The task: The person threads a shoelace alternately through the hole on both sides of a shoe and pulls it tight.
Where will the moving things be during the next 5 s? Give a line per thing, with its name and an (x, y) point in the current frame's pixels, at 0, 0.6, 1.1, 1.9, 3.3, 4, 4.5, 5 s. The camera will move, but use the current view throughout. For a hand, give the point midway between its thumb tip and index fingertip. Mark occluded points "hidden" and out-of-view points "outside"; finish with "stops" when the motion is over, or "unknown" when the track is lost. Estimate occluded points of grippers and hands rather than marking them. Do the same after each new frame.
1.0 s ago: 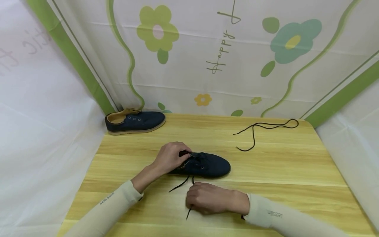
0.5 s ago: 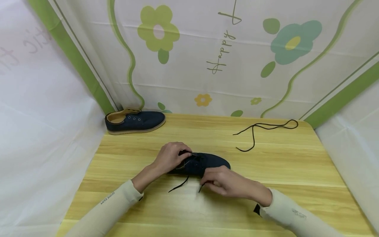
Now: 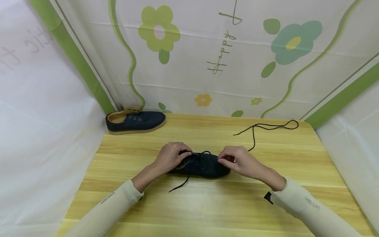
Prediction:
black shoelace: (200, 158) (201, 157) (198, 161) (193, 162) (196, 159) (199, 157) stops
right hand: (218, 163) (205, 151) (198, 156) (197, 156) (191, 149) (209, 136) (228, 132) (241, 131)

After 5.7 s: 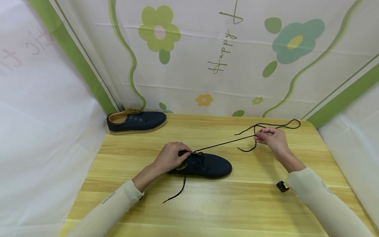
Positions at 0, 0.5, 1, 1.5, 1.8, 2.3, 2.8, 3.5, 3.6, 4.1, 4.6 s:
left hand: (191, 154) (191, 155) (190, 156) (191, 155) (191, 155) (191, 155) (190, 155) (184, 161) (183, 161) (180, 164) (177, 165)
right hand: (259, 133) (266, 136) (275, 139) (270, 140) (260, 141) (232, 152) (217, 166) (218, 164) (218, 164) (216, 167) (216, 168)

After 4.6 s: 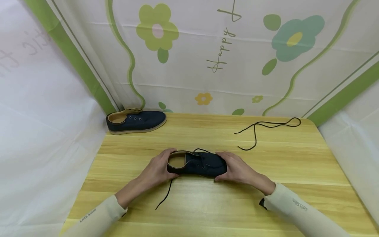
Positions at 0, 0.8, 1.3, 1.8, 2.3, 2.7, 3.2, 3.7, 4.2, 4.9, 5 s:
navy blue shoe: (198, 164) (200, 147) (206, 125) (208, 118) stops
black shoelace: (200, 157) (203, 139) (207, 117) (209, 110) stops
left hand: (176, 164) (180, 145) (188, 123) (191, 115) (192, 115) (192, 114) (184, 110) (149, 108) (119, 114) (113, 122) (114, 123)
right hand: (215, 167) (218, 150) (222, 128) (222, 120) (223, 119) (223, 119) (213, 112) (182, 118) (160, 123) (160, 118) (160, 118)

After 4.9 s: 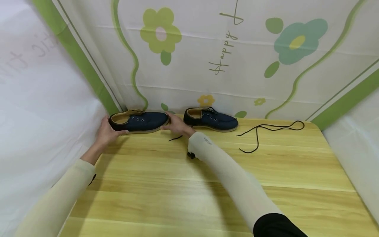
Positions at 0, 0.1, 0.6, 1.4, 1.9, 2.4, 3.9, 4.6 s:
navy blue shoe: (139, 122) (139, 122) (140, 124) (145, 125) (158, 129) (181, 139) (197, 159) (199, 160)
left hand: (116, 123) (118, 123) (119, 125) (120, 125) (134, 131) (153, 140) (172, 162) (180, 155)
right hand: (162, 119) (162, 119) (163, 121) (168, 124) (183, 128) (208, 138) (225, 159) (245, 152)

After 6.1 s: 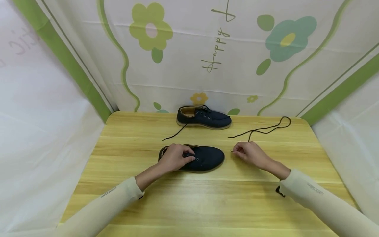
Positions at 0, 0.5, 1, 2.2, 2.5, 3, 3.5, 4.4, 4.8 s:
black shoelace: (262, 130) (263, 143) (259, 147) (257, 148) (257, 148) (257, 147) (257, 147) (252, 151) (250, 152)
right hand: (234, 154) (221, 167) (206, 168) (200, 166) (199, 165) (198, 162) (197, 163) (202, 153) (207, 150)

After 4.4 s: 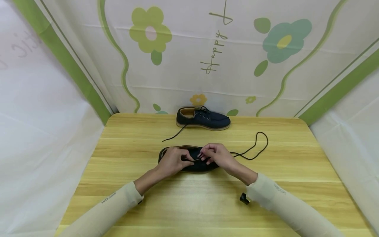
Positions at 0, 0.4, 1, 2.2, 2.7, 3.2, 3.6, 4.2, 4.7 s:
black shoelace: (250, 151) (249, 152) (231, 162) (223, 151) (224, 152) (225, 154) (225, 156) (225, 158) (217, 172)
left hand: (194, 164) (194, 164) (194, 164) (194, 163) (194, 162) (192, 151) (193, 145) stops
right hand: (201, 153) (206, 150) (228, 133) (291, 122) unknown

